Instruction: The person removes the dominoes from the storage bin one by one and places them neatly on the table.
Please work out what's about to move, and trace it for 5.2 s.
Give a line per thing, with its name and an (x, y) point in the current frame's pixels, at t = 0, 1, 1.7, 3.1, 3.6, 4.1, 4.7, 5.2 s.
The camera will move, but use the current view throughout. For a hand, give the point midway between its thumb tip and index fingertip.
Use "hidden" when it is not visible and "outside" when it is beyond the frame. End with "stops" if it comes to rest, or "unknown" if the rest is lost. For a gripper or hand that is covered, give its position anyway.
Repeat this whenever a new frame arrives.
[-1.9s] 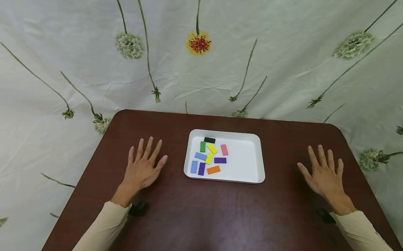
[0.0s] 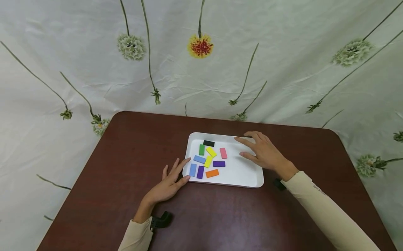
pink domino: (224, 153) (224, 153) (223, 154) (270, 147) (270, 152) stops
right hand: (230, 147) (215, 153) (214, 155) (261, 147) (261, 152) (261, 150) (246, 143) (225, 143)

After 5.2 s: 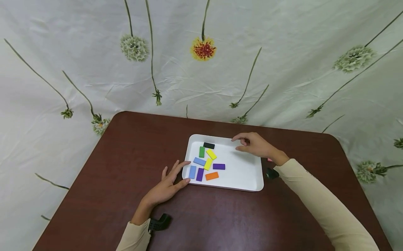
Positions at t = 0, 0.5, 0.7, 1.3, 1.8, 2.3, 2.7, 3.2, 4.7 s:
yellow domino: (212, 154) (212, 154) (212, 154) (212, 154) (212, 154) (220, 149) (239, 142) (266, 146) (278, 157)
right hand: (226, 146) (212, 149) (208, 152) (203, 154) (203, 155) (212, 149) (231, 143) (258, 147) (270, 157)

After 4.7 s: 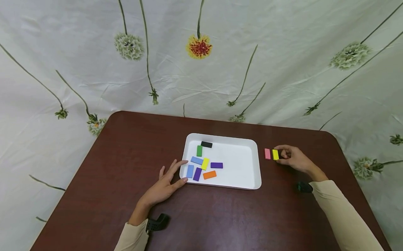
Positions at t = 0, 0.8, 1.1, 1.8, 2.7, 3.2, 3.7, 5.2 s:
purple domino: (217, 165) (217, 165) (217, 165) (217, 165) (217, 166) (218, 165) (232, 152) (284, 156)
right hand: (267, 155) (248, 143) (234, 146) (211, 163) (208, 166) (210, 165) (224, 153) (275, 156)

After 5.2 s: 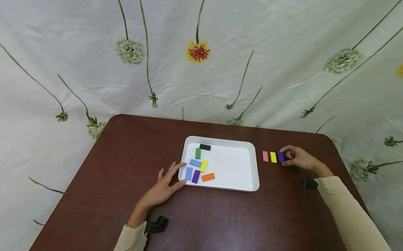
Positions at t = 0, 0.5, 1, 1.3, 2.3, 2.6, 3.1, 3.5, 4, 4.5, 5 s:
yellow domino: (204, 166) (204, 166) (204, 166) (204, 166) (204, 166) (204, 166) (203, 165) (203, 166) (204, 164) (220, 152) (258, 146)
right hand: (273, 158) (273, 157) (263, 150) (251, 148) (210, 159) (201, 163) (196, 168) (196, 167) (199, 167) (214, 153) (251, 147)

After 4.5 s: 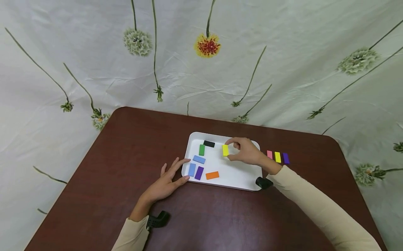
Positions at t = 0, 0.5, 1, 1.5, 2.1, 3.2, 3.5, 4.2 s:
yellow domino: (225, 150) (264, 145) (291, 152) (294, 159) stops
right hand: (218, 151) (257, 146) (284, 152) (287, 158) (287, 158) (220, 143) (205, 144) (206, 144)

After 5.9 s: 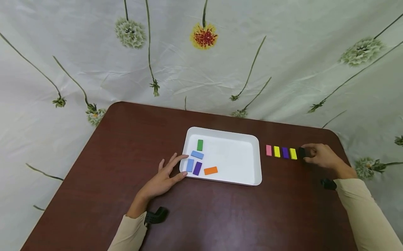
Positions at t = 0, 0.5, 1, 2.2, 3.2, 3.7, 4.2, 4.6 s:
green domino: (200, 145) (200, 145) (200, 145) (200, 145) (202, 145) (203, 145) (250, 140) (301, 157)
right hand: (294, 152) (294, 155) (292, 155) (214, 139) (194, 146) (196, 146) (241, 141) (291, 157)

